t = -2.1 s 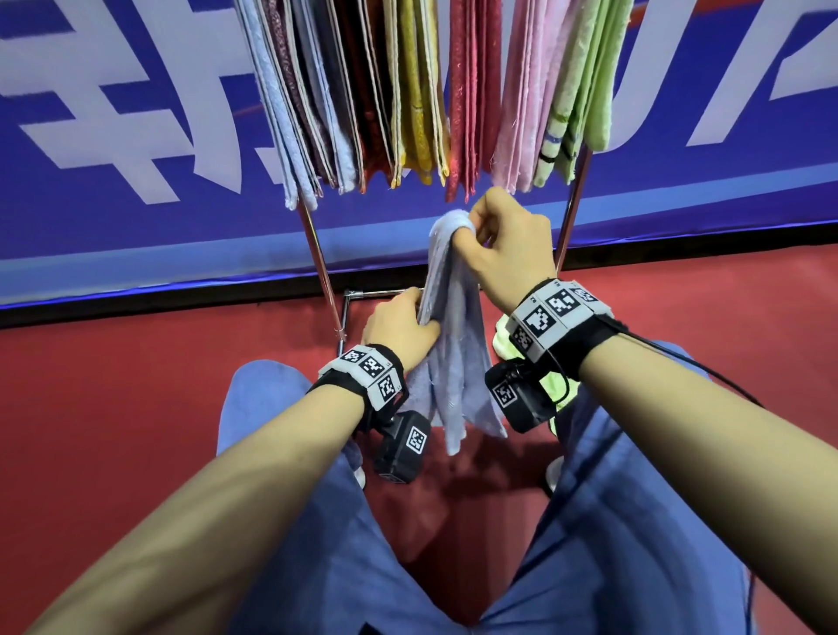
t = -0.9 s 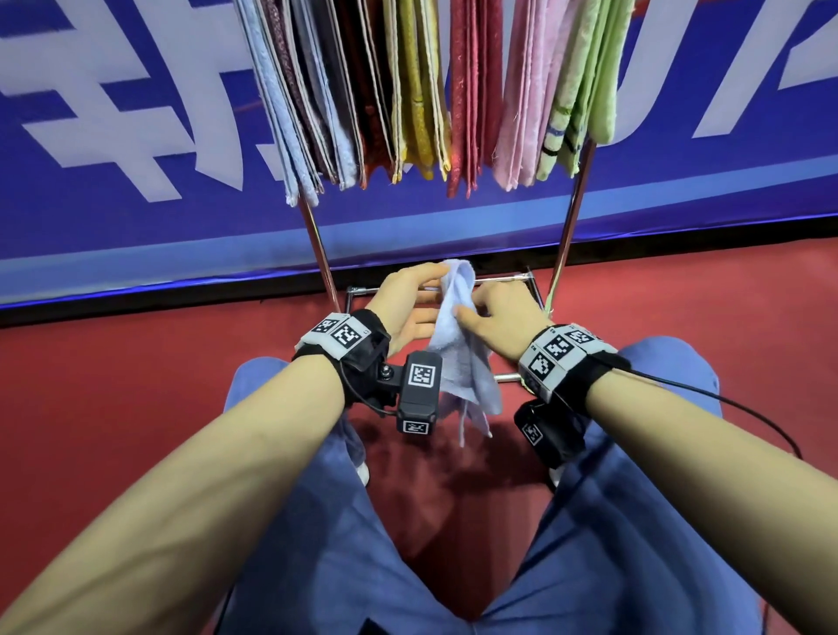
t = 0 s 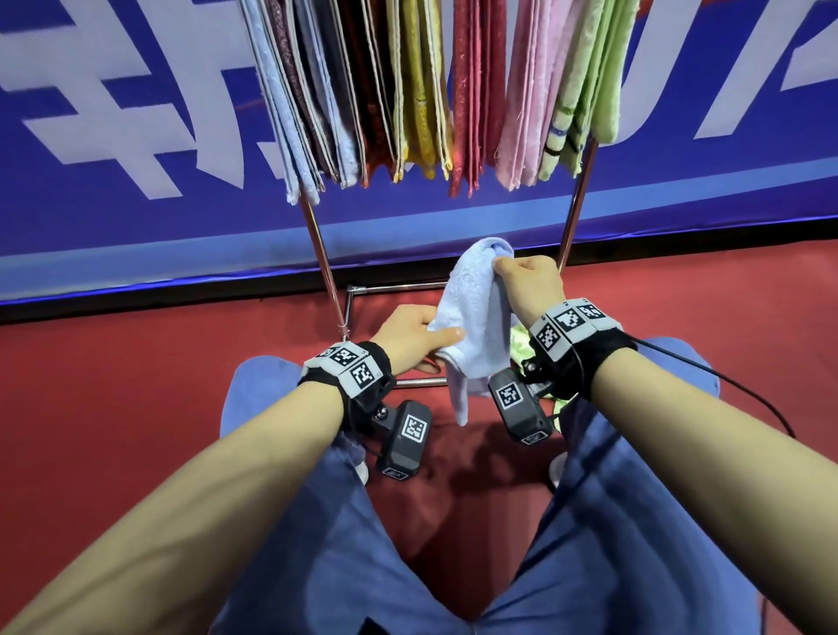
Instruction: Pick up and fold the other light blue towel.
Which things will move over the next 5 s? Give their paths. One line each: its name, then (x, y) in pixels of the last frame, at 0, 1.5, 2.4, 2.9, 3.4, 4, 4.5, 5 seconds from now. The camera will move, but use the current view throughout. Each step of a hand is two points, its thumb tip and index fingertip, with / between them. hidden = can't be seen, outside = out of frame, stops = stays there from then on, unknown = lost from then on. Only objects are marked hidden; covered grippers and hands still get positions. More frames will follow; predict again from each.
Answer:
light blue towel: (474, 321) (465, 354) (462, 374) (459, 365) (428, 363) (438, 359) (435, 321) (453, 343)
left hand: (458, 330)/(453, 335) (425, 313)/(430, 308) (432, 313)/(438, 317) (409, 287)/(402, 303) (429, 287)/(437, 281) (445, 302)/(441, 277) (435, 230)/(442, 220) (376, 310)/(396, 292)
right hand: (499, 264)/(509, 286) (468, 310)/(473, 316) (449, 318)/(461, 314) (474, 340)/(472, 320) (436, 317)/(446, 297) (442, 280)/(452, 283) (440, 328)/(450, 333) (462, 311)/(463, 307)

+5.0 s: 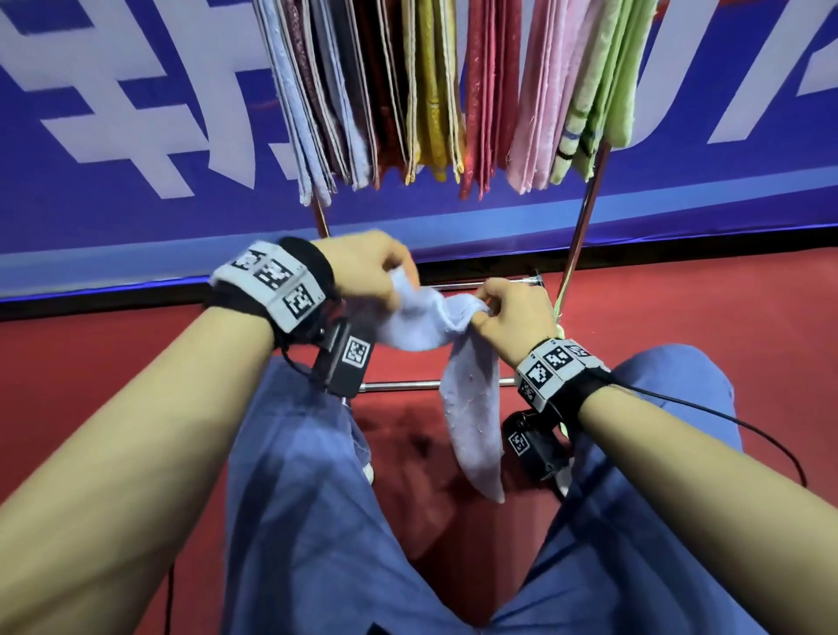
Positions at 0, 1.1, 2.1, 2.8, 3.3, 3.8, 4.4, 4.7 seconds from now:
light blue towel: (463, 347) (452, 359) (482, 357) (474, 390) (474, 303) (438, 119) (382, 27) (389, 18)
left hand: (387, 313)/(407, 295) (399, 286)/(400, 273) (431, 289)/(445, 265) (455, 323)/(471, 278) (455, 200)/(487, 168) outside outside outside
right hand: (473, 314)/(474, 310) (477, 305)/(487, 288) (482, 325)/(500, 319) (470, 303)/(477, 285) (472, 200)/(509, 186) outside outside outside

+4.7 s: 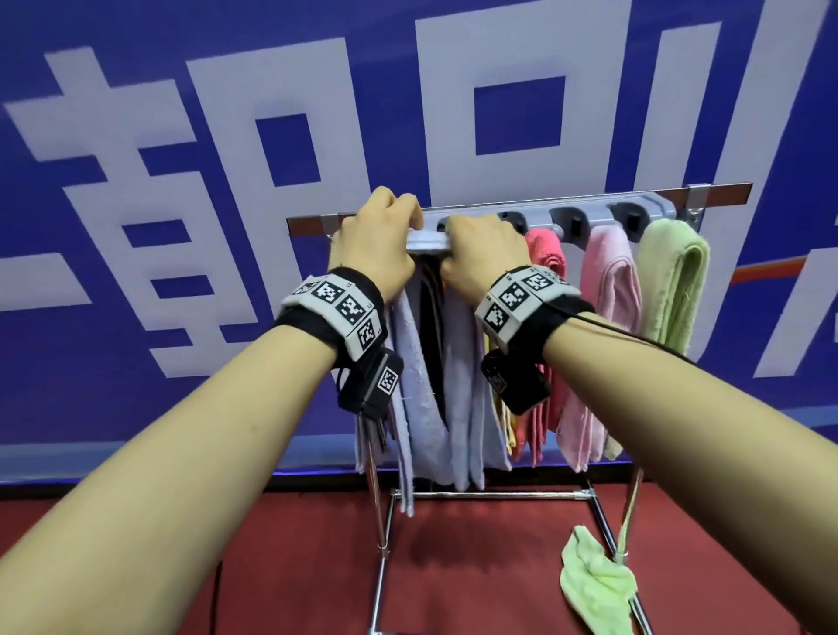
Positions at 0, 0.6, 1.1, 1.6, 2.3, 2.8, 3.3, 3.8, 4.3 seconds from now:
light blue towel: (454, 367) (450, 365) (447, 357) (454, 351) (456, 336) (452, 302) (461, 303) (458, 314) (449, 313)
left hand: (392, 244)/(411, 225) (389, 259)/(402, 241) (398, 232)/(411, 213) (403, 247)/(421, 227) (396, 272)/(404, 254) (406, 299)/(412, 293) (393, 321)/(396, 304) (404, 369)/(400, 346) (449, 421)/(443, 398)
right hand: (451, 251)/(451, 238) (442, 260)/(446, 245) (455, 235)/(450, 226) (445, 253)/(446, 240) (465, 295)/(462, 270) (452, 311)/(458, 298) (487, 326)/(484, 303) (483, 374)/(483, 354) (444, 419)/(450, 394)

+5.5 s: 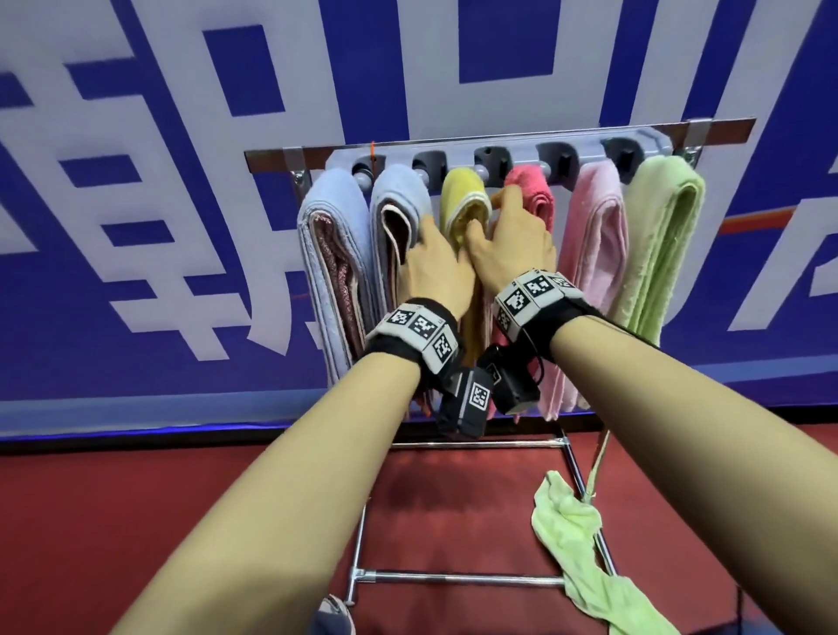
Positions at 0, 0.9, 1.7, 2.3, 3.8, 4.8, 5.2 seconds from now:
left hand: (464, 238)/(440, 231) (471, 276)/(463, 228) (537, 272)/(515, 261) (540, 400)/(537, 413) (608, 258)/(593, 235) (607, 233)/(575, 252) (615, 217)/(585, 204)
right hand: (476, 219)/(491, 209) (470, 257)/(457, 221) (549, 248)/(551, 239) (568, 349)/(565, 364) (609, 208)/(600, 232) (580, 298)/(590, 307) (579, 299)/(591, 309)

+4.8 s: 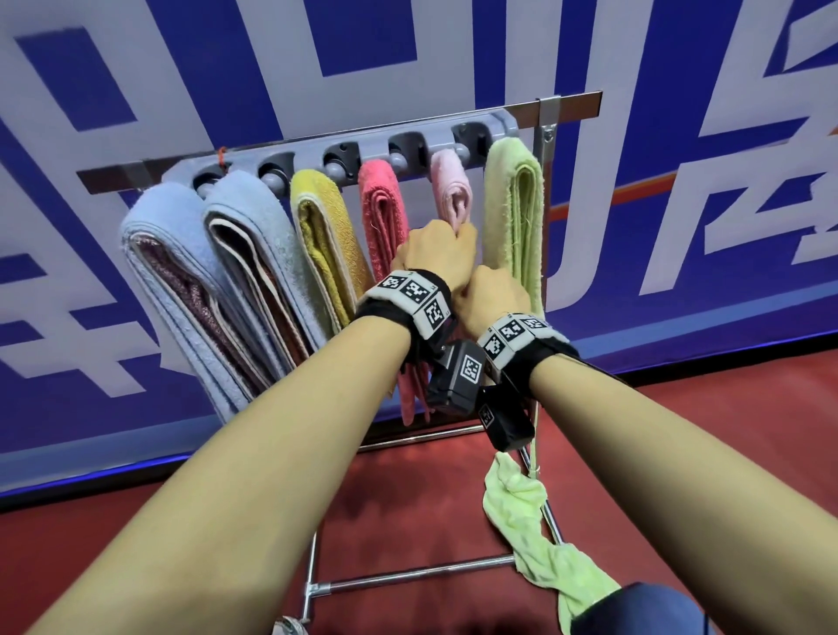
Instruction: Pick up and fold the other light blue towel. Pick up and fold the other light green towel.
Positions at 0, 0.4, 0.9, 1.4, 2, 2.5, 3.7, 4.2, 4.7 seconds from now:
left hand: (464, 221)/(445, 243) (457, 206)/(429, 195) (467, 217)/(446, 188) (471, 207)/(442, 180) (452, 176)/(436, 166) (455, 175)/(441, 150) (500, 461)/(502, 468) (500, 546)/(505, 545) (518, 566)/(521, 562)
right hand: (456, 289)/(470, 296) (455, 290)/(472, 298) (456, 291)/(470, 303) (455, 295)/(466, 296) (457, 292)/(469, 299) (471, 324)/(480, 331) (530, 462)/(538, 460) (549, 563)/(555, 557) (543, 585)/(541, 568)

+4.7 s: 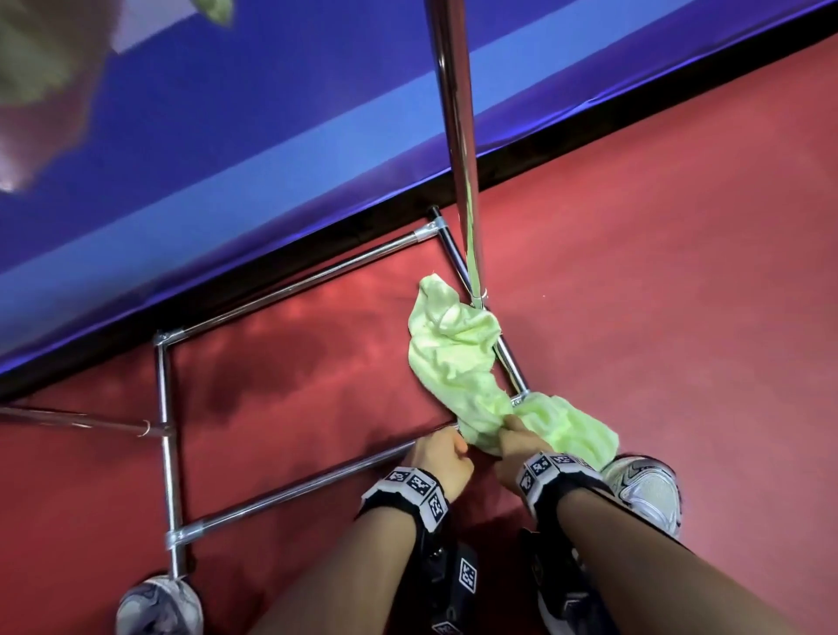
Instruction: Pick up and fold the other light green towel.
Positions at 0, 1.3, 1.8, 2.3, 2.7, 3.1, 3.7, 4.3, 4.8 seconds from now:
light green towel: (487, 397) outside outside outside (149, 595) outside outside outside outside
left hand: (463, 459)/(468, 452) outside outside outside outside outside outside outside unknown
right hand: (503, 463)/(499, 433) outside (103, 591)/(105, 575) outside outside/(7, 601) outside outside outside unknown

